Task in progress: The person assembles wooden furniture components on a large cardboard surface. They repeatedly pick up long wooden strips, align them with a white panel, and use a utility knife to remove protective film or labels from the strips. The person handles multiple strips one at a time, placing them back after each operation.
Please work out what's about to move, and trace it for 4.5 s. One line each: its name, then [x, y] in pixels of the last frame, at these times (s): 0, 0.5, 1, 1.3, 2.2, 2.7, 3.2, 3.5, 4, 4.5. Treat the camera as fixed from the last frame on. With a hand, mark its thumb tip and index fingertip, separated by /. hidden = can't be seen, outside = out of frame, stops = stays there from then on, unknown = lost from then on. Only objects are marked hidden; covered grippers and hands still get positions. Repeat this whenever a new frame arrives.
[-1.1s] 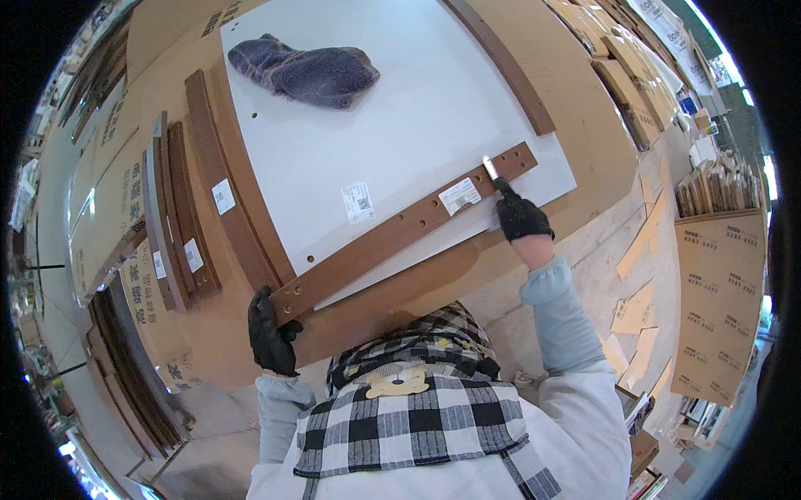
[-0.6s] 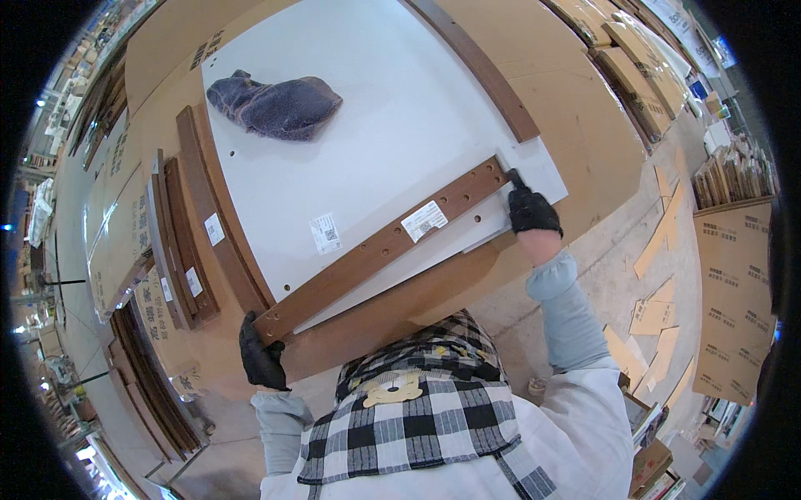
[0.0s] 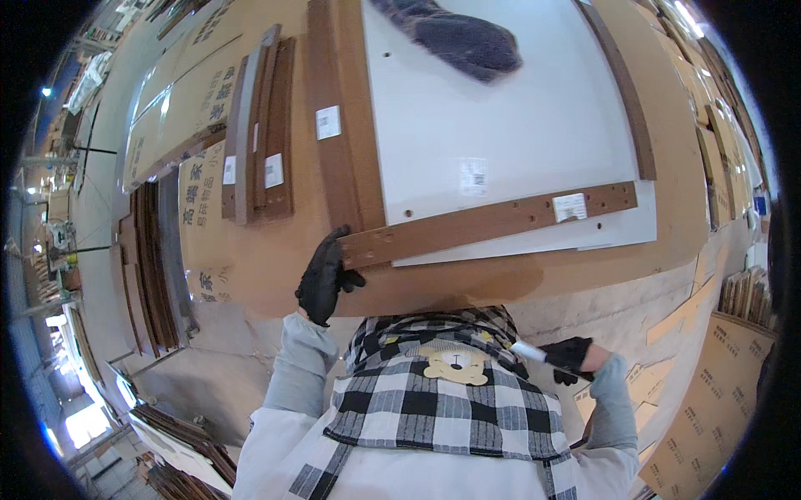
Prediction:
brown wooden strip with drilled holes: [503, 220] [496, 222] [492, 223] [493, 222] [519, 217] [517, 215] [516, 233] [516, 212] [463, 219] [466, 219]
utility knife: [541, 356] [392, 276] [378, 286] [459, 261] [598, 234] [614, 212] [638, 225] [621, 257] [456, 248] [357, 245]
left hand: [335, 246]/[346, 235] [364, 245]/[375, 235] [359, 249]/[369, 238] [357, 239]/[373, 241] [401, 267]/[386, 214] [398, 265]/[390, 217] [375, 270]/[371, 232] [392, 221]/[383, 182] [341, 239]/[323, 208] [350, 244]/[354, 212]
right hand: [553, 347]/[545, 350] [409, 321]/[402, 283] [393, 324]/[384, 289] [440, 313]/[438, 301] [578, 259]/[592, 240] [610, 237]/[620, 218] [629, 219]/[632, 216] [638, 222]/[643, 212] [453, 274]/[448, 243] [383, 281]/[362, 247]

